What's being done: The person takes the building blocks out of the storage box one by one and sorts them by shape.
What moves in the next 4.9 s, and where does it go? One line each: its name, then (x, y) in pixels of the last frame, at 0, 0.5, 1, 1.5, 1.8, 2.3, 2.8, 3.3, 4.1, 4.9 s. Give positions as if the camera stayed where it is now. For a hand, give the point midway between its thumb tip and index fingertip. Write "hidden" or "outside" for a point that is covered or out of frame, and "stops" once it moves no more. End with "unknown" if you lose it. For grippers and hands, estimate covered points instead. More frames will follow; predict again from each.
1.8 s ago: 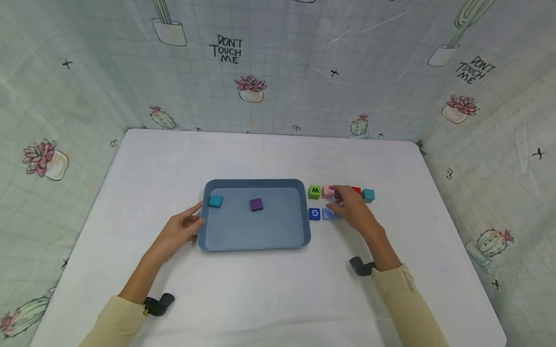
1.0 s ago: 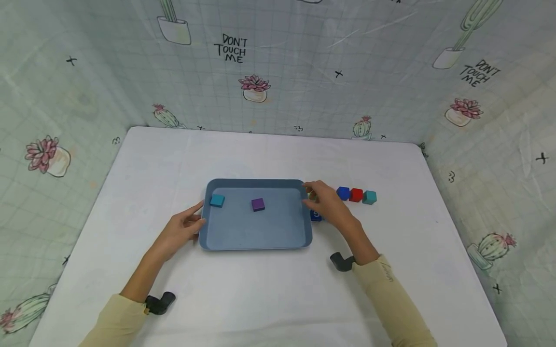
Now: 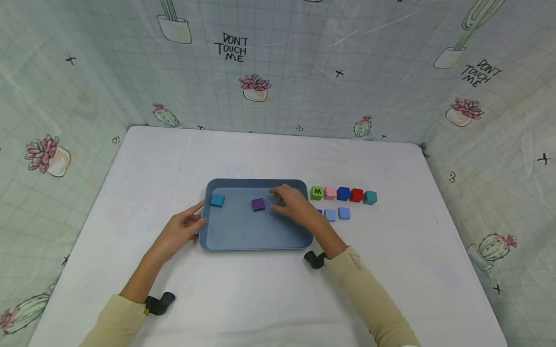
purple square block: (258, 204) (258, 204) (255, 209) (254, 210) (253, 210) (253, 211) (260, 207) (266, 204) (277, 201) (293, 200)
right hand: (268, 201) (261, 203) (259, 213) (256, 213) (256, 212) (255, 211) (261, 208) (267, 206) (280, 204) (295, 203)

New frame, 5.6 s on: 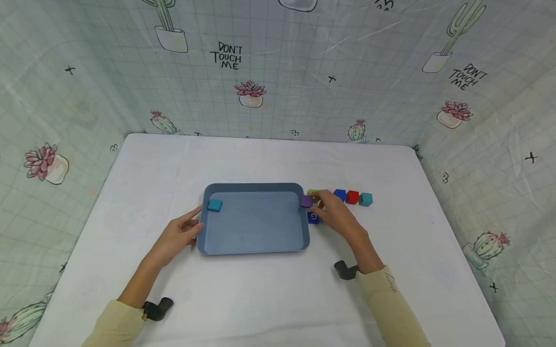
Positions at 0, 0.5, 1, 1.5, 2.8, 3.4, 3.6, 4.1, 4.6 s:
purple square block: (307, 201) (322, 202) (339, 205) (354, 209) (354, 212) hidden hidden hidden hidden
right hand: (308, 204) (325, 205) (341, 208) (358, 212) (352, 209) (339, 204) (335, 203) (326, 200) (315, 199)

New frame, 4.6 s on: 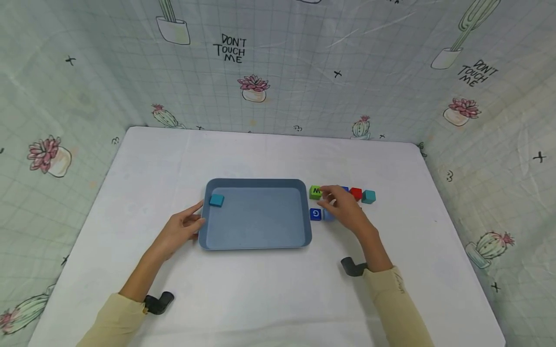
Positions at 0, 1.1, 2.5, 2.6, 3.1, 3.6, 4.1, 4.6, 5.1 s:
right hand: (317, 197) (293, 201) (269, 204) (267, 205) (260, 203) (254, 199) (240, 198) (230, 200) (225, 194)

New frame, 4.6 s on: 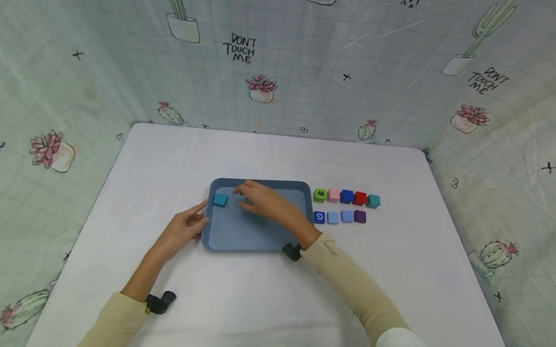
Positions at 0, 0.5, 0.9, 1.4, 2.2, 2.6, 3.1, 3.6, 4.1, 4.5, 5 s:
teal-blue square block: (221, 200) (221, 200) (221, 200) (219, 201) (219, 202) (219, 202) (222, 199) (229, 196) (237, 192) (245, 190) (250, 191)
right hand: (235, 200) (230, 194) (220, 199) (222, 203) (218, 203) (220, 203) (225, 199) (230, 196) (238, 192) (246, 190) (252, 191)

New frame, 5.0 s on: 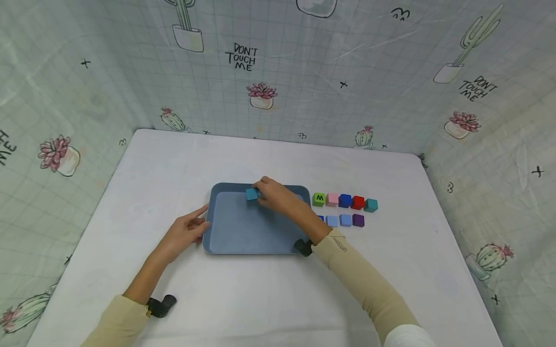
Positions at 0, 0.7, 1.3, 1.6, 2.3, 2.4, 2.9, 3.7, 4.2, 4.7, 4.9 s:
teal-blue square block: (251, 194) (260, 198) (267, 198) (271, 197) (280, 193) (281, 194) (289, 195) (306, 195) (322, 197) (333, 201) (337, 202)
right hand: (253, 194) (262, 199) (269, 199) (273, 198) (282, 194) (283, 194) (291, 196) (308, 197) (323, 200) (335, 204) (339, 205)

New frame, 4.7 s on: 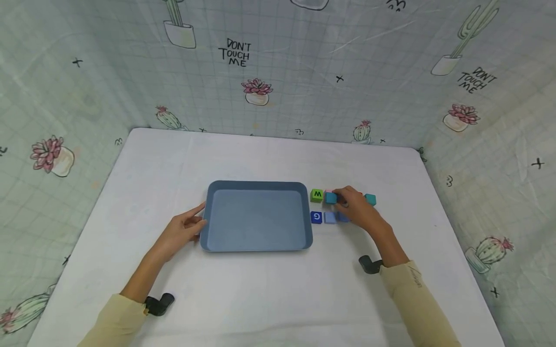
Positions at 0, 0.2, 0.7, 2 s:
teal-blue square block: (331, 198) (334, 199) (354, 202) (370, 216)
right hand: (333, 201) (337, 202) (356, 204) (372, 219)

